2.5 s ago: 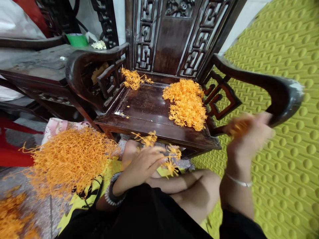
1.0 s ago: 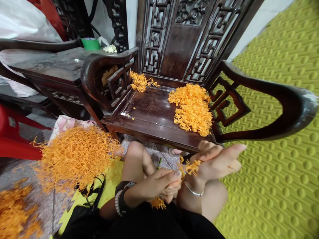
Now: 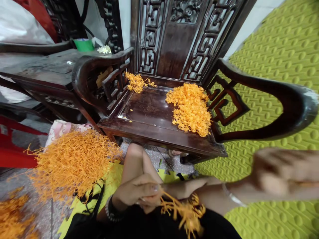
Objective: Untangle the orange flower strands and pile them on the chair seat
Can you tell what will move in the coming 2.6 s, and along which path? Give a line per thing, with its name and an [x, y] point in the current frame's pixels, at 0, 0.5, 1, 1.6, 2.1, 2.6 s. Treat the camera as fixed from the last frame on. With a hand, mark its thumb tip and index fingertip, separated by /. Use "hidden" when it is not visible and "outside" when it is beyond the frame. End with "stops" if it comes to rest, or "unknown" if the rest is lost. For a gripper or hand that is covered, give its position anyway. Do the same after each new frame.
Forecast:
orange flower strand: [183, 209] [166, 154] [165, 153] [203, 214] [169, 178] [160, 177]
left hand: [160, 185]/[145, 201] [140, 125]/[135, 141] [142, 120]/[135, 134] [163, 155]/[168, 156] [182, 156]/[180, 153] [177, 166]/[167, 171]

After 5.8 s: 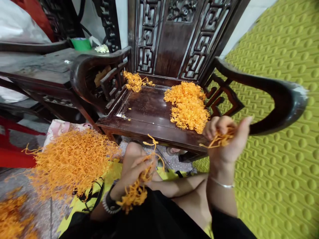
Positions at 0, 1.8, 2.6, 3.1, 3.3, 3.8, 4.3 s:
orange flower strand: [140, 183] [44, 149] [154, 145] [155, 154] [161, 168] [155, 188] [114, 174]
left hand: [151, 160]/[149, 172] [10, 127]/[53, 122] [145, 136]/[145, 138] [158, 151]/[159, 160] [161, 159]/[159, 171] [150, 169]/[143, 183] [111, 146]/[109, 162]

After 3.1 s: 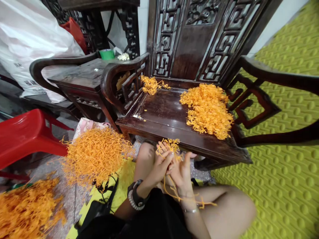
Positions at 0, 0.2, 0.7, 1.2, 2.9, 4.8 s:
orange flower strand: [170, 156] [176, 170] [170, 189] [132, 168] hidden hidden
small clump of orange flowers: [151, 85] [151, 85] [151, 85] [151, 85] [150, 85] [163, 80]
left hand: [174, 153]/[174, 162] [176, 161]/[174, 173] [166, 169]/[158, 182] [130, 143]/[127, 158] [78, 124]/[74, 126] unknown
right hand: [181, 148]/[166, 148] [182, 146]/[180, 148] unknown

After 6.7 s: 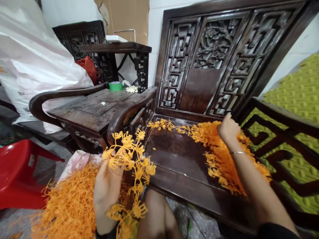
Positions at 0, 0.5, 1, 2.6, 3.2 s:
orange flower strand: [131, 166] [136, 172] [130, 174] outside outside
small clump of orange flowers: [160, 125] [160, 125] [157, 119] [165, 130] [165, 130]
left hand: [110, 154]/[115, 148] [113, 160]/[117, 152] [109, 166]/[110, 153] [161, 204]/[164, 199] outside
right hand: [222, 124]/[225, 121] [173, 124]/[175, 122] [161, 117]/[163, 115] unknown

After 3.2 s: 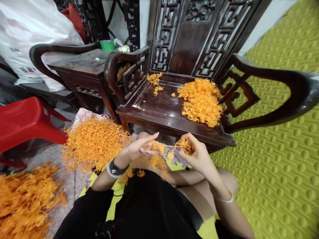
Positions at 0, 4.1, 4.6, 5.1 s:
orange flower strand: [160, 151] [160, 156] [167, 156] [177, 147]
left hand: [161, 133]/[153, 153] [169, 140]/[158, 150] [174, 147]/[166, 155] unknown
right hand: [179, 150]/[179, 146] [186, 107]/[183, 122] [267, 85]/[243, 114] [203, 96]/[207, 99]

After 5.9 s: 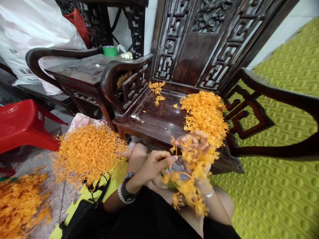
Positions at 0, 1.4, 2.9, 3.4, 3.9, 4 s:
orange flower strand: [192, 169] [159, 185] [176, 188] [178, 204] [165, 198] [164, 199]
left hand: [176, 156]/[168, 167] [161, 160]/[161, 165] [179, 162]/[167, 171] [183, 177]/[172, 186] [170, 173]/[160, 187] [169, 166]/[164, 179]
right hand: [205, 142]/[193, 135] [161, 163]/[158, 155] [187, 170]/[183, 169] [203, 158]/[189, 168] [232, 124]/[229, 130] [221, 120]/[223, 124]

